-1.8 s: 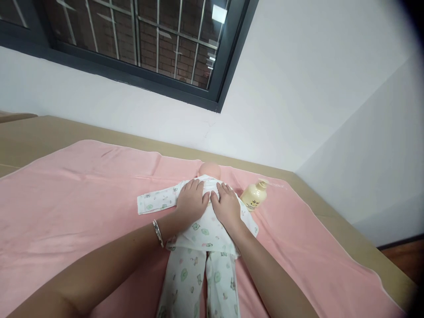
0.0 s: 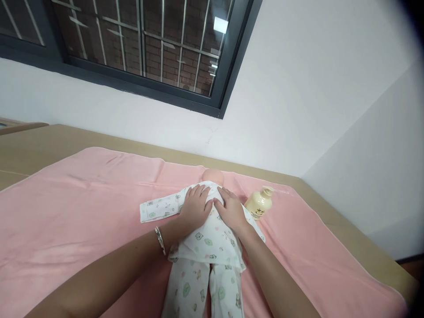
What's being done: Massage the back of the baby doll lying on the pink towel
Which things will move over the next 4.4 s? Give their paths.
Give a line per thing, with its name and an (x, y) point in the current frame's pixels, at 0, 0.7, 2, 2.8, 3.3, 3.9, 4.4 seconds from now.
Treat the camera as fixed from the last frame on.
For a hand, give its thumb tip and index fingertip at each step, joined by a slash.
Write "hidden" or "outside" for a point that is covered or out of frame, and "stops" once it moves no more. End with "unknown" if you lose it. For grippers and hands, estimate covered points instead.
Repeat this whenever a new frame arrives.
baby doll in white patterned pajamas: (208, 236) (208, 236) (207, 234) (207, 235) (206, 232) (205, 226) (205, 226)
left hand: (210, 199)/(211, 189) (210, 200)/(213, 190) (204, 198)/(207, 188) (200, 197)/(205, 189) (202, 197)/(206, 190) (232, 182)/(242, 184) (246, 172)/(254, 179)
right hand: (216, 198)/(217, 187) (216, 199)/(219, 188) (215, 200)/(216, 185) (211, 204)/(210, 189) (213, 222)/(208, 200) (285, 197)/(277, 182) (268, 198)/(261, 185)

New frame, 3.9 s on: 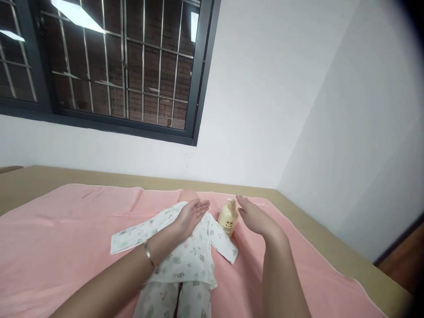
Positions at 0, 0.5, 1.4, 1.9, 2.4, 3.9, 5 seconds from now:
baby doll in white patterned pajamas: (185, 249) (185, 249) (185, 249) (185, 249) (185, 249) (185, 249) (183, 258)
left hand: (199, 200)/(210, 202) (213, 191)/(223, 196) (174, 200)/(188, 199) unknown
right hand: (242, 208)/(238, 195) (231, 211)/(227, 200) (215, 204)/(219, 190) outside/(135, 239) (178, 237)/(184, 196) (187, 215)/(188, 194) (184, 222)/(193, 209)

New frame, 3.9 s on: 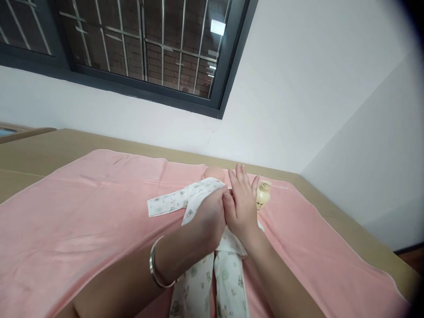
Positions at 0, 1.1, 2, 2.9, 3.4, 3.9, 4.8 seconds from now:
left hand: (229, 188)/(237, 184) (202, 186)/(207, 184) (203, 186)/(208, 184) (208, 188)/(209, 185) (208, 189)/(211, 193) (210, 190)/(211, 184) (210, 194)/(213, 188)
right hand: (229, 192)/(229, 169) (212, 195)/(220, 184) (214, 190)/(215, 182) (214, 191)/(219, 190) (216, 193)/(216, 190) (217, 190)/(217, 183) (216, 196)/(220, 185)

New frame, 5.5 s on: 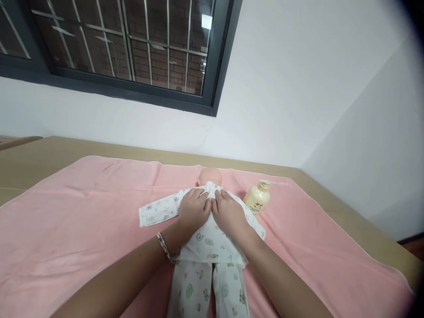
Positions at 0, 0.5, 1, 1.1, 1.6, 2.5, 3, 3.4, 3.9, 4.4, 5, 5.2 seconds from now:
left hand: (207, 198)/(210, 195) (207, 197)/(209, 189) (207, 198)/(205, 188) (206, 197)/(205, 187) (206, 197)/(204, 187) (206, 197)/(208, 193) (206, 195)/(209, 190) (205, 198)/(208, 192) (205, 198)/(208, 198) (206, 196)/(208, 187) stops

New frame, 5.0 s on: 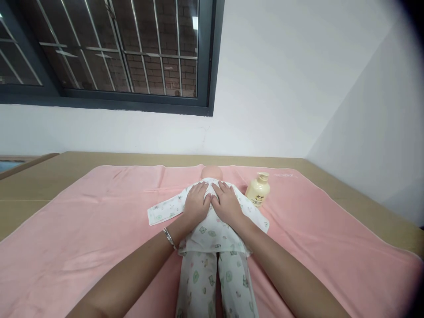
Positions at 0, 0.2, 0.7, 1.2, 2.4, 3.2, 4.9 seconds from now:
left hand: (208, 194)/(209, 185) (207, 193)/(210, 185) (207, 194)/(206, 185) (208, 194)/(207, 190) (208, 195)/(211, 195) (202, 194)/(205, 185) (200, 195)/(201, 186)

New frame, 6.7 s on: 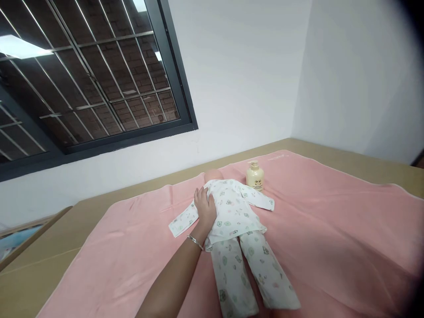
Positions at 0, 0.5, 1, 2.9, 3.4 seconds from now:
left hand: (210, 194)/(210, 188) (210, 194)/(209, 188) (230, 165)/(236, 163) (197, 237)/(241, 223) unknown

